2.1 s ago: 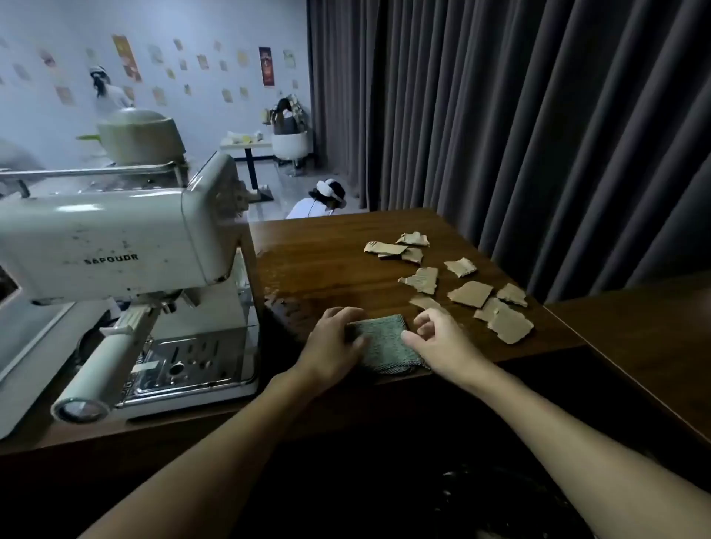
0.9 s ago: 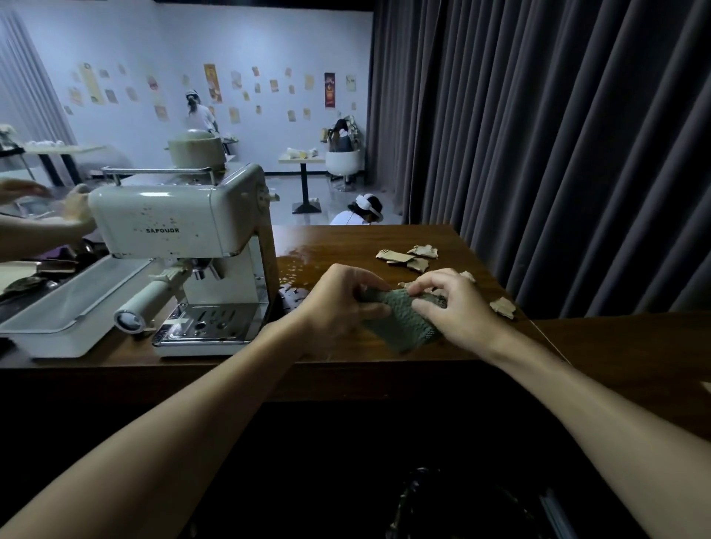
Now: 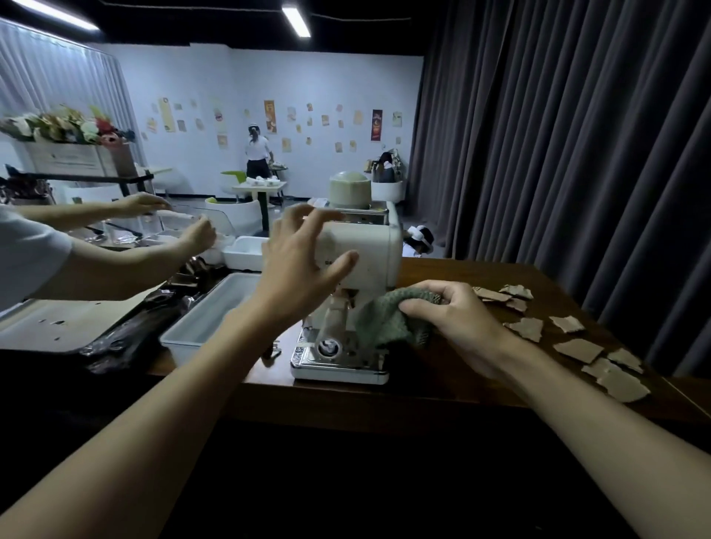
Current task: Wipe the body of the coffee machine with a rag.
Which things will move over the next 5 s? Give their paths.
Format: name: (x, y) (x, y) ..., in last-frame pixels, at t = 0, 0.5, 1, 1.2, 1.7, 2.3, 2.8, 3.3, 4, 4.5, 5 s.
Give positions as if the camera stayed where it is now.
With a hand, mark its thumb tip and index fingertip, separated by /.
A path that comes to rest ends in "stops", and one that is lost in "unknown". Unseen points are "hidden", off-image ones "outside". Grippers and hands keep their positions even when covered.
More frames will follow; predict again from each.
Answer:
green knitted rag: (391, 317) (370, 296) (442, 294) (496, 299) (538, 274) (533, 270) (513, 262) (505, 261) (433, 253) (524, 267) (502, 276)
white espresso coffee machine: (350, 289) (348, 286) (412, 292) (455, 294) (460, 294) (454, 294) (459, 292) (456, 293) (454, 288) (457, 294) (456, 293)
left hand: (359, 255)/(343, 218) (337, 265)/(303, 216) (408, 271)/(370, 221) (463, 273)/(422, 225) (468, 261)/(467, 210) (455, 259)/(459, 208) (426, 244)/(448, 202) (428, 246)/(442, 205) (410, 260)/(440, 206) (422, 263)/(440, 209) (421, 263)/(442, 205)
right hand: (399, 307)/(395, 302) (377, 288)/(378, 280) (452, 284)/(452, 275) (505, 287)/(507, 278) (551, 263)/(575, 246) (513, 288)/(540, 247) (525, 272)/(518, 248) (509, 270)/(514, 238) (434, 260)/(436, 232) (519, 270)/(530, 245) (501, 291)/(509, 255)

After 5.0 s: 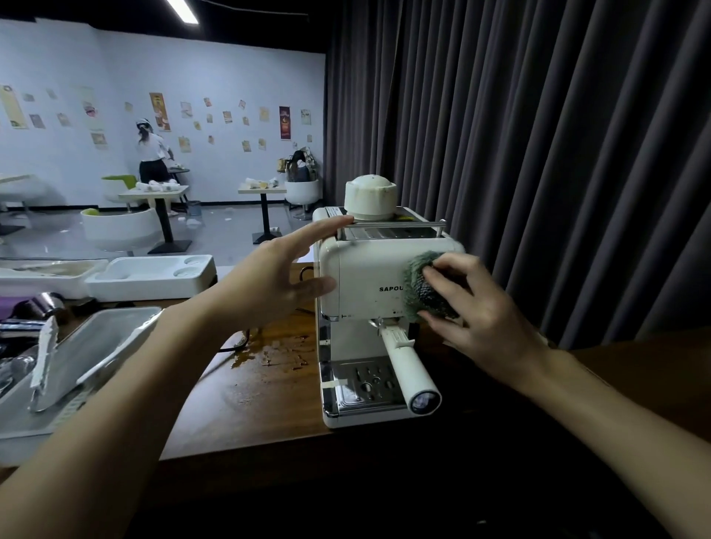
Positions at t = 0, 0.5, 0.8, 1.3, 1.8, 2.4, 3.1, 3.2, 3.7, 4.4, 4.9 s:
green knitted rag: (424, 286) (364, 299) (443, 298) (422, 297) (371, 272) (451, 266) (354, 281) (385, 284) (440, 292) (373, 304) (462, 290)
left hand: (335, 282)/(351, 211) (332, 283)/(349, 212) (330, 281)/(349, 209) (330, 281)/(351, 208) (335, 279)/(361, 217) (335, 284)/(357, 215) (320, 227)/(352, 210) (321, 230)/(352, 211) (326, 231)/(356, 211) (351, 269)/(357, 216) (349, 266)/(358, 214)
right hand: (426, 303)/(430, 262) (360, 308)/(359, 276) (436, 304)/(445, 278) (423, 306)/(427, 271) (367, 278)/(365, 244) (446, 275)/(448, 231) (361, 299)/(353, 274) (392, 297)/(385, 273) (434, 292)/(442, 273) (380, 313)/(374, 286) (459, 296)/(460, 271)

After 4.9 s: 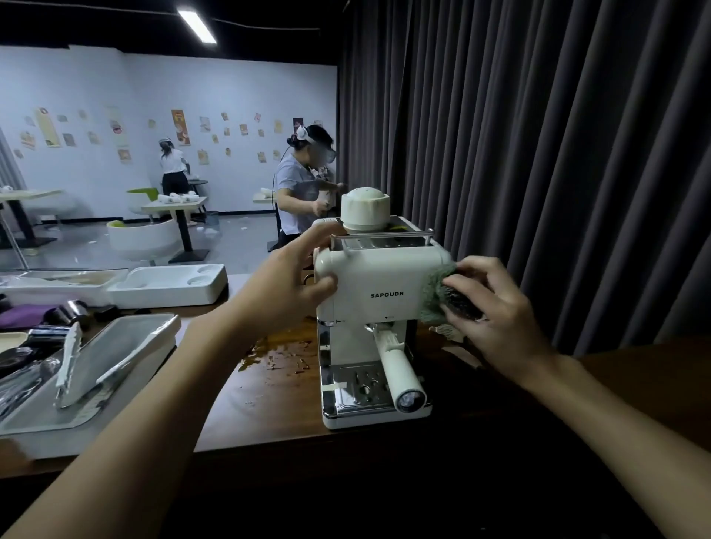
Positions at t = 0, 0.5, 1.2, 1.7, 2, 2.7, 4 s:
green knitted rag: (449, 297) (469, 272) (445, 268) (442, 272) (417, 265) (375, 263) (363, 272)
white espresso coffee machine: (375, 316) (395, 313) (394, 298) (401, 298) (400, 297) (386, 299) (382, 295)
left hand: (337, 275)/(346, 226) (414, 254)/(394, 223) (389, 239)/(364, 218) (374, 264)/(357, 229) (364, 254)/(358, 221) (341, 246)/(342, 218) (333, 246)/(336, 216)
right hand: (446, 302)/(447, 278) (469, 277)/(467, 252) (445, 272)/(438, 249) (441, 275)/(436, 252) (418, 261)/(418, 234) (374, 282)/(374, 257) (359, 277)/(365, 261)

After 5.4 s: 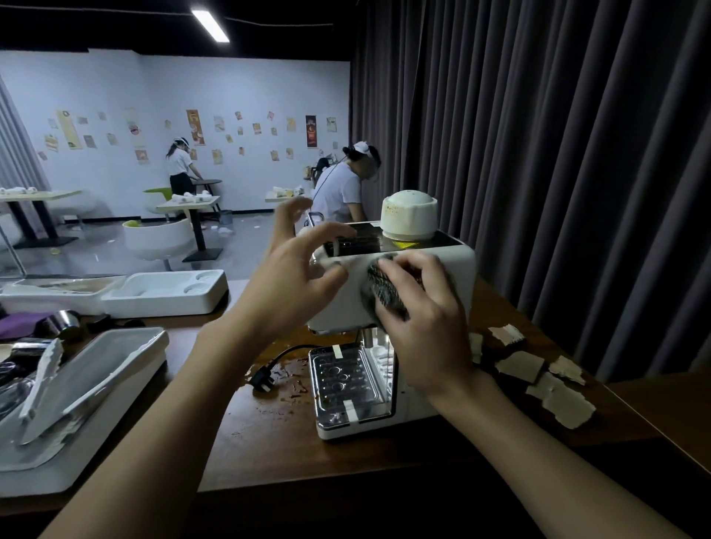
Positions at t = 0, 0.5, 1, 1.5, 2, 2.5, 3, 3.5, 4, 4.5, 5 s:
green knitted rag: (382, 288) (417, 275) (457, 261) (470, 280) (455, 325) (401, 331) (402, 338) (419, 349) (431, 354) (415, 361) (423, 373)
white espresso coffee machine: (387, 322) (389, 317) (395, 316) (401, 317) (396, 319) (390, 321) (388, 321) stops
left hand: (346, 260)/(356, 235) (360, 264)/(357, 255) (375, 261)/(383, 250) (386, 280)/(385, 248) (370, 308)/(383, 245) (369, 308)/(382, 245) (364, 316)/(379, 245) (364, 318)/(374, 250) (364, 321)/(374, 250) (363, 318)/(360, 252) (363, 317)/(360, 253)
right hand: (379, 300)/(385, 259) (411, 262)/(419, 234) (458, 258)/(461, 228) (466, 294)/(473, 259) (439, 323)/(464, 299) (390, 343)/(403, 309) (392, 347)/(405, 315) (401, 352)/(424, 328) (418, 355)/(444, 333) (404, 363)/(422, 340) (414, 375)/(432, 360)

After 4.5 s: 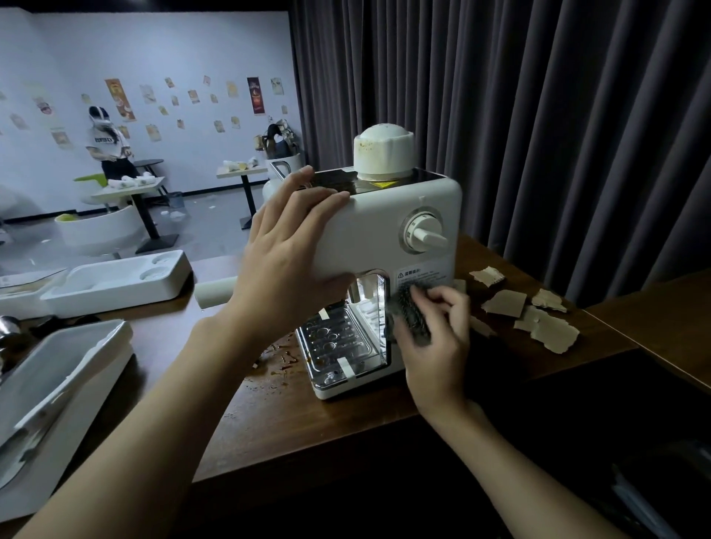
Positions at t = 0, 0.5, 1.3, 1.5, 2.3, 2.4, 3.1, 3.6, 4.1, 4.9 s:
green knitted rag: (410, 311) (418, 322) (432, 334) (409, 348) (423, 358) (405, 366) (341, 393) (363, 386) (384, 376) (440, 339)
right hand: (399, 314)/(415, 288) (410, 326)/(426, 307) (421, 336)/(436, 324) (400, 354)/(412, 337) (416, 358)/(435, 342) (398, 369)/(413, 355) (328, 405)/(345, 387) (354, 392)/(370, 376) (375, 390)/(390, 363) (432, 345)/(446, 322)

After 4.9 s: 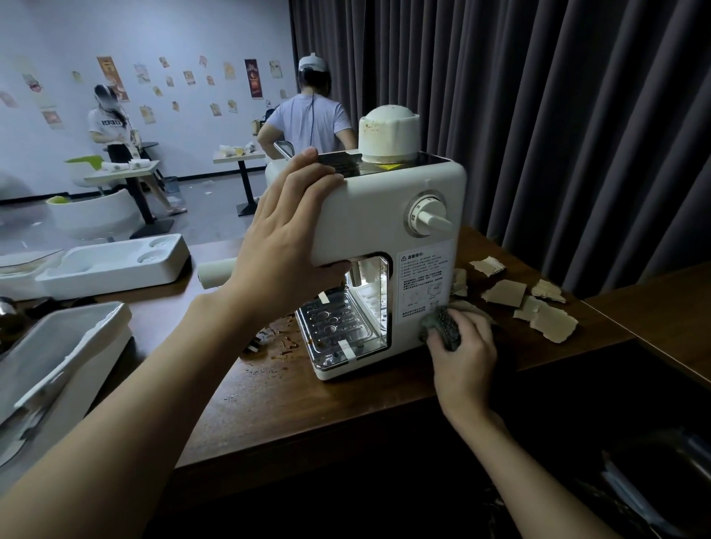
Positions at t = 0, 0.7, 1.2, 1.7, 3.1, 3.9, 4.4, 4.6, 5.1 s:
green knitted rag: (440, 327) (411, 323) (410, 311) (413, 284) (456, 186) (381, 208) (349, 191) (336, 228) (351, 234)
white espresso coffee machine: (378, 250) (379, 250) (379, 250) (380, 251) (377, 250) (371, 253) (366, 252) stops
left hand: (351, 258)/(333, 179) (349, 260)/(332, 179) (353, 258)/(336, 179) (350, 261)/(336, 180) (350, 269)/(344, 185) (335, 272)/(313, 183) (329, 277)/(313, 182) (325, 279)/(315, 179) (322, 292)/(316, 182)
right hand: (432, 332)/(447, 310) (404, 326)/(422, 303) (404, 315)/(415, 290) (407, 294)/(415, 268) (451, 202)/(455, 156) (386, 231)/(381, 185) (360, 217)/(348, 170) (355, 245)/(333, 207) (354, 248)/(355, 203)

